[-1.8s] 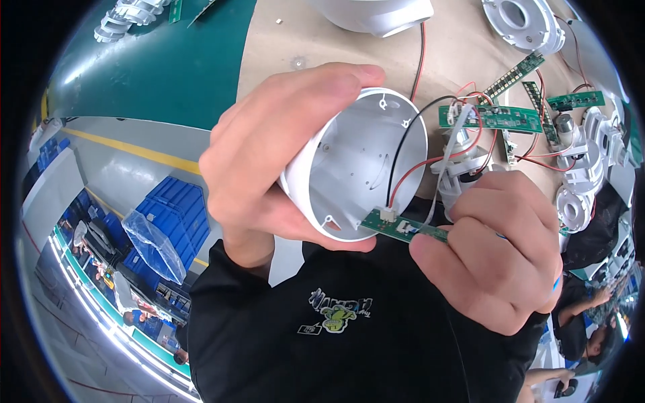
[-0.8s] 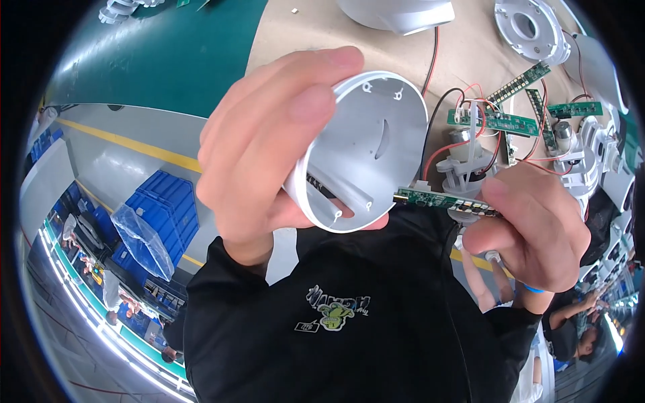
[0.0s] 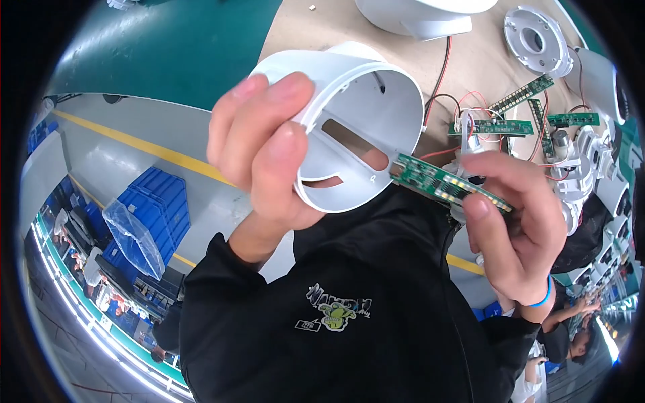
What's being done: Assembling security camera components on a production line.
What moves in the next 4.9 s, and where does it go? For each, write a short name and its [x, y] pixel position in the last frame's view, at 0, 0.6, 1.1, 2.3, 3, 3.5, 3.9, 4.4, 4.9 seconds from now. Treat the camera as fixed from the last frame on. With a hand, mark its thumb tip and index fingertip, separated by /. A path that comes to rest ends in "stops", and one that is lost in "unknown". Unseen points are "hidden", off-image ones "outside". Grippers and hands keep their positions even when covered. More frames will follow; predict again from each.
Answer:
white hollow cylindrical housing: [348, 131] [369, 129] [383, 126] [399, 143] [385, 125] [377, 122] [370, 115] [376, 120] [369, 120]
green LED circuit board with wires: [448, 186] [431, 197] [435, 187] [418, 196] [458, 221] [481, 142] [465, 128] [470, 114] [459, 111]
left hand: [387, 141]/[286, 114] [382, 142]/[356, 49] [389, 146]/[377, 48] [409, 153]/[416, 71] [399, 156]/[369, 33] [410, 149]/[351, 29] [401, 147]/[331, 25] [407, 154]/[347, 31] [401, 154]/[335, 34]
right hand: [470, 200]/[461, 177] [462, 225]/[454, 208] [472, 207]/[462, 195] [456, 232]/[456, 203] [501, 277]/[519, 239] [545, 239]/[544, 125] [502, 240]/[545, 131] [513, 214]/[533, 112] [490, 207]/[523, 107]

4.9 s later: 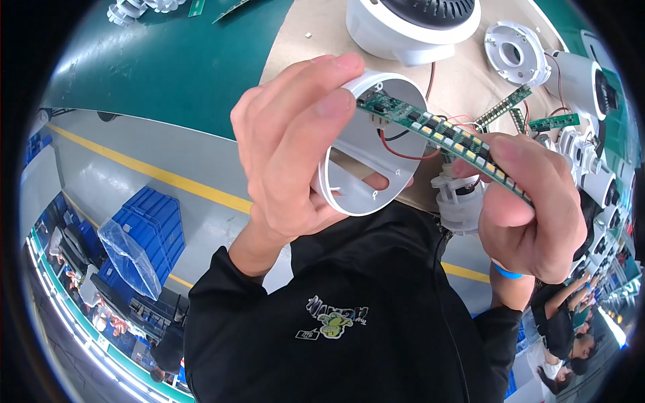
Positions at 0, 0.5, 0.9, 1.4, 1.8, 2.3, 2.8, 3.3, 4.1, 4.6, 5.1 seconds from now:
white hollow cylindrical housing: [369, 145] [369, 145] [368, 147] [375, 149] [373, 148] [373, 147] [375, 145] [394, 179] [406, 138] [406, 127] [361, 116]
green LED circuit board with wires: [447, 138] [450, 139] [449, 141] [458, 142] [458, 142] [455, 139] [456, 125] [430, 129] hidden hidden [363, 85]
left hand: [396, 172]/[344, 74] [397, 173]/[342, 79] [396, 175]/[343, 77] [401, 173]/[363, 77] [400, 175]/[362, 77] [397, 176]/[356, 77] [386, 171]/[359, 55] [421, 214]/[393, 98] [417, 183]/[407, 93] [420, 167]/[401, 88] [380, 126]/[364, 60]
right hand: [476, 216]/[502, 128] [475, 221]/[506, 132] [485, 218]/[512, 131] [486, 222]/[508, 138] [489, 223]/[511, 136] [485, 216]/[510, 135] [477, 171]/[514, 119] [448, 146]/[417, 78] unknown

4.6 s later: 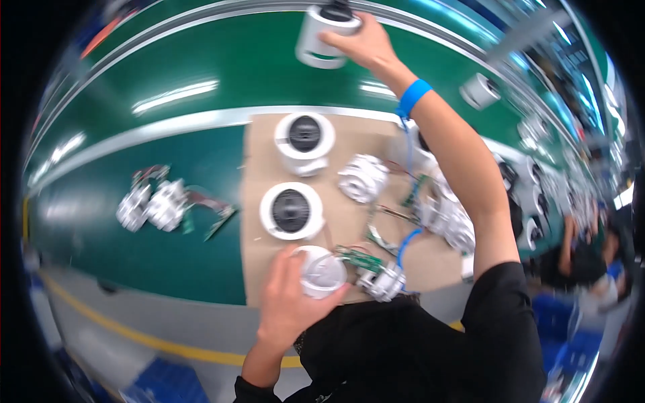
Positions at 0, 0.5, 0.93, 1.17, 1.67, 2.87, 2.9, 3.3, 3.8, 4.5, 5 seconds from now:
white hollow cylindrical housing: [319, 272] [298, 277] [288, 275] [287, 273] [287, 276] [303, 276] [301, 278] [293, 272] [289, 271] [312, 274] [313, 270]
white camera unit with black top: [326, 35] [523, 210] [484, 194] [493, 196] [536, 242] [535, 223] stops
white camera unit with black top: [481, 91] [481, 91] [481, 91] [481, 91] [481, 91] [452, 65] [476, 74] [549, 266] [533, 231] [543, 232] [543, 232]
white plastic motor assembly with wires: [532, 131] [532, 131] [532, 131] [532, 131] [532, 131] [532, 131] [532, 131] [532, 131] [532, 131] [532, 131] [481, 99]
left hand: [339, 285]/[307, 256] [310, 277]/[285, 251] [298, 273]/[273, 250] [293, 273]/[270, 248] [293, 276]/[271, 252] [315, 289]/[290, 257] [312, 291]/[284, 260] [304, 276]/[282, 247] [300, 272]/[278, 247] [325, 283]/[300, 254] [328, 281]/[297, 253]
right hand: [316, 40]/[339, 19] [514, 221]/[537, 207] [477, 200]/[500, 187] [482, 206]/[506, 193] [531, 239]/[541, 248] [450, 72]/[473, 64] [469, 77]/[490, 67] [554, 262]/[559, 271] [539, 229]/[543, 235] [477, 98]/[491, 98] [475, 101]/[487, 93]

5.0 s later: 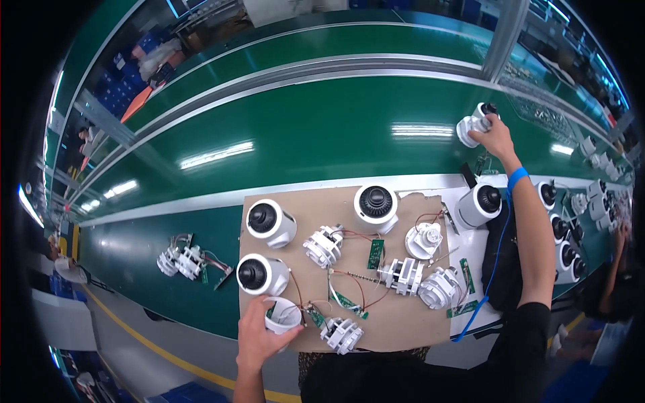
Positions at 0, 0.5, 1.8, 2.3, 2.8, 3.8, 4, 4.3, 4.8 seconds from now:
white plastic motor assembly with wires: [472, 130] [507, 223] hidden hidden hidden hidden hidden hidden hidden
left hand: [299, 328]/[271, 304] [302, 319]/[272, 294] [318, 371]/[319, 369] [276, 369]/[277, 367] [297, 339]/[302, 338] [207, 310]/[208, 307] [209, 311]/[209, 307] [215, 313]/[215, 309] [214, 314]/[216, 311]
right hand: [470, 133]/[485, 119] [513, 221]/[538, 168] [427, 399]/[409, 384] [469, 353]/[469, 348] [432, 362]/[436, 360] [427, 332]/[427, 331] [434, 338]/[439, 334] [431, 300]/[436, 297] [427, 300]/[435, 291]

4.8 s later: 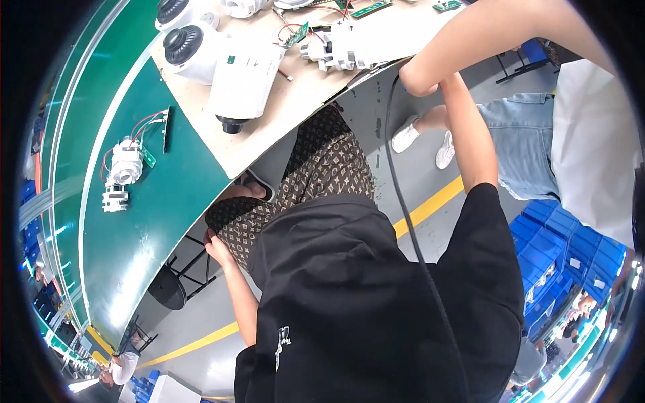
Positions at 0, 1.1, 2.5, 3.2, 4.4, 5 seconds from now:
right hand: [398, 55]/[400, 46] [450, 70]/[444, 65] [409, 76]/[408, 72] [388, 81]/[384, 74] [371, 111]/[365, 113] [381, 127]/[376, 131]

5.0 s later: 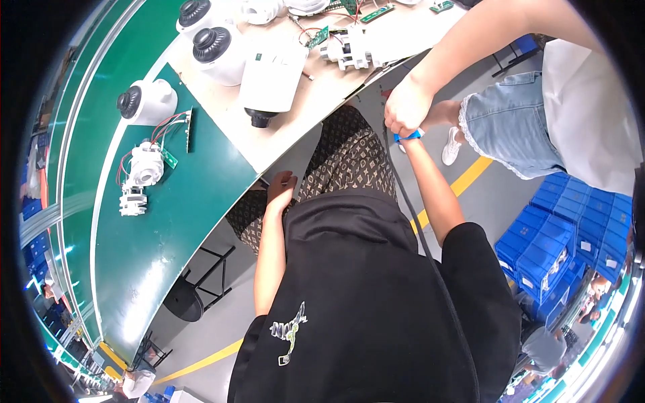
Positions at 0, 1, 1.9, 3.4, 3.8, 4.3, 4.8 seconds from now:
left hand: [295, 178]/[290, 173] [294, 173]/[289, 168] [356, 200]/[346, 187] [361, 202]/[358, 195] [370, 212]/[361, 197] [376, 216]/[373, 208] [373, 223]/[361, 214]
right hand: [395, 125]/[390, 129] [390, 136]/[394, 125] [327, 148]/[346, 115] [358, 139]/[351, 153] [397, 127]/[376, 153] [421, 133]/[375, 142] [410, 132]/[374, 165]

